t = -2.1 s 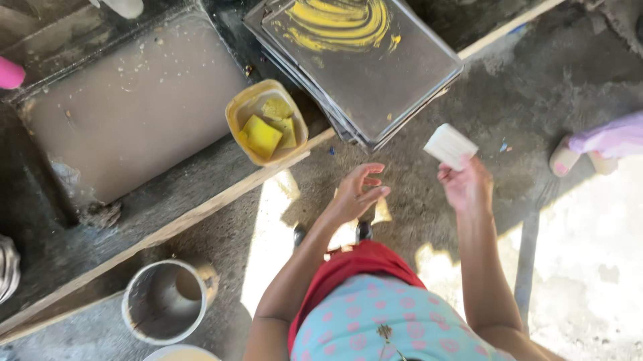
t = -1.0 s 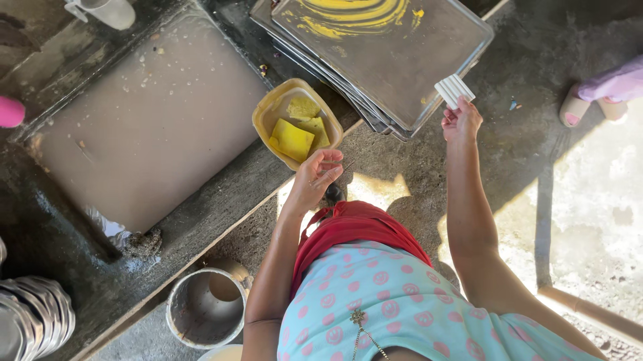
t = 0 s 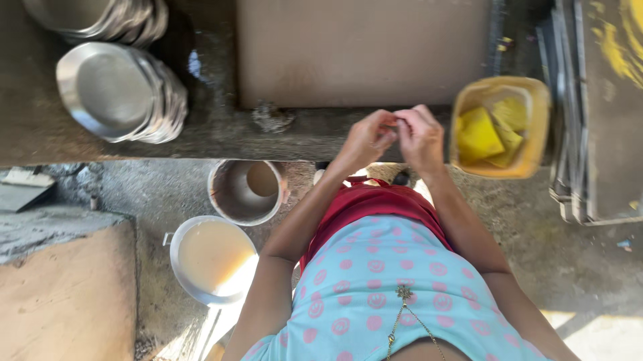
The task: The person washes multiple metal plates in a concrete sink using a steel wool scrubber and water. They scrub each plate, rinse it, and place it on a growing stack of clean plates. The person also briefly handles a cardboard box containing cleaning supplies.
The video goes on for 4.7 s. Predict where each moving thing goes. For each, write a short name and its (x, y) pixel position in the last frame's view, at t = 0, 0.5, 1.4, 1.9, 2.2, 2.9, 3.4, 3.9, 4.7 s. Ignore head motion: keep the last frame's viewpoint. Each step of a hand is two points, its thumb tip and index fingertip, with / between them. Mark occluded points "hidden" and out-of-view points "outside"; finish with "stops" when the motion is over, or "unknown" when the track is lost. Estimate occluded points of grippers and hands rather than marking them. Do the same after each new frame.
steel wool scrubber: (271, 117) (282, 130) (407, 93) (426, 89) (421, 91) (350, 101) (331, 107) (340, 95) (343, 72)
round metal plate: hidden hidden (404, 56) (398, 67) (400, 66) (325, 69) (305, 89) (315, 87) (332, 71)
left hand: (394, 137)/(393, 121) (288, 102)/(280, 92) (379, 89)/(367, 96) (373, 83)/(367, 91) (369, 77)/(348, 74) (295, 87)/(277, 71) (276, 101)/(265, 97) (286, 104)/(277, 96) (321, 95)/(312, 82)
right hand: (402, 122)/(400, 117) (287, 138)/(283, 115) (410, 88)/(440, 85) (422, 79)/(425, 82) (423, 76)/(417, 82) (355, 85)/(364, 82) (335, 94)/(343, 95) (350, 79)/(357, 82) (346, 74)/(345, 63)

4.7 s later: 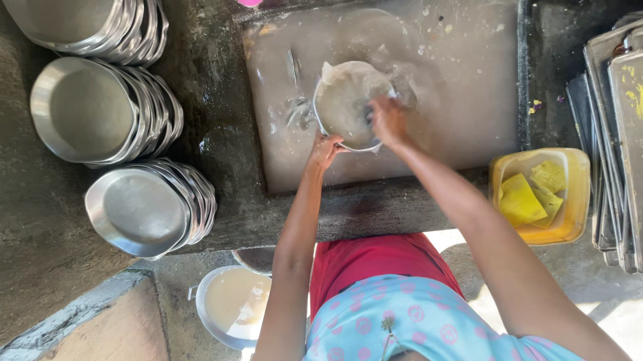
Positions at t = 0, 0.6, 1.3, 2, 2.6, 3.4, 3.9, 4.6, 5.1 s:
steel wool scrubber: (370, 115) (363, 119) (355, 124) (359, 98) (363, 70) (343, 140) (303, 140) (332, 137) (400, 148)
round metal plate: (354, 105) (366, 116) (353, 107) (359, 104) (356, 116) (278, 131) (224, 152) (213, 168) (213, 168)
left hand: (345, 135)/(331, 117) (347, 136)/(342, 108) (340, 141)/(330, 125) (346, 139)/(334, 121) (343, 142)/(330, 101) (308, 138)/(287, 115) (230, 168)/(210, 154) (300, 148)/(296, 135) (321, 128)/(317, 124)
right hand: (369, 109)/(368, 98) (354, 85)/(341, 76) (364, 115)/(364, 99) (342, 100)/(337, 91) (367, 71)/(351, 58) (344, 119)/(335, 122) (297, 122)/(297, 119) (329, 122)/(330, 117) (409, 132)/(399, 132)

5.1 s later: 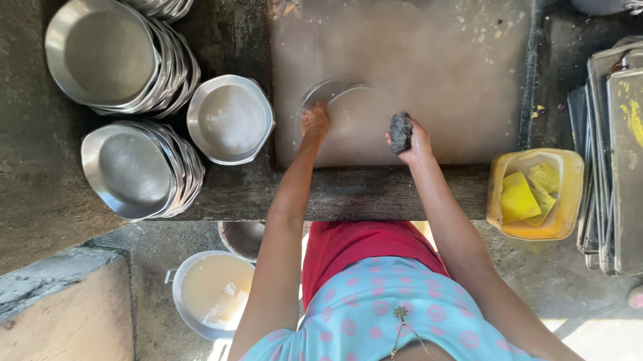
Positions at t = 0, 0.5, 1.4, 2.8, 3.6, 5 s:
steel wool scrubber: (400, 132) (353, 111) (381, 80) (342, 111) (360, 62) (286, 115)
round metal plate: (340, 115) (344, 105) (366, 106) (351, 95) (365, 105) (239, 103)
left hand: (324, 109)/(321, 105) (324, 127)/(313, 103) (343, 129)/(342, 104) (341, 127)/(334, 111) (342, 124)/(337, 103) (243, 141)/(227, 146)
right hand: (410, 117)/(400, 117) (353, 106)/(359, 93) (382, 88)/(380, 69) (353, 111)/(351, 96) (370, 70)/(358, 56) (281, 103)/(282, 97)

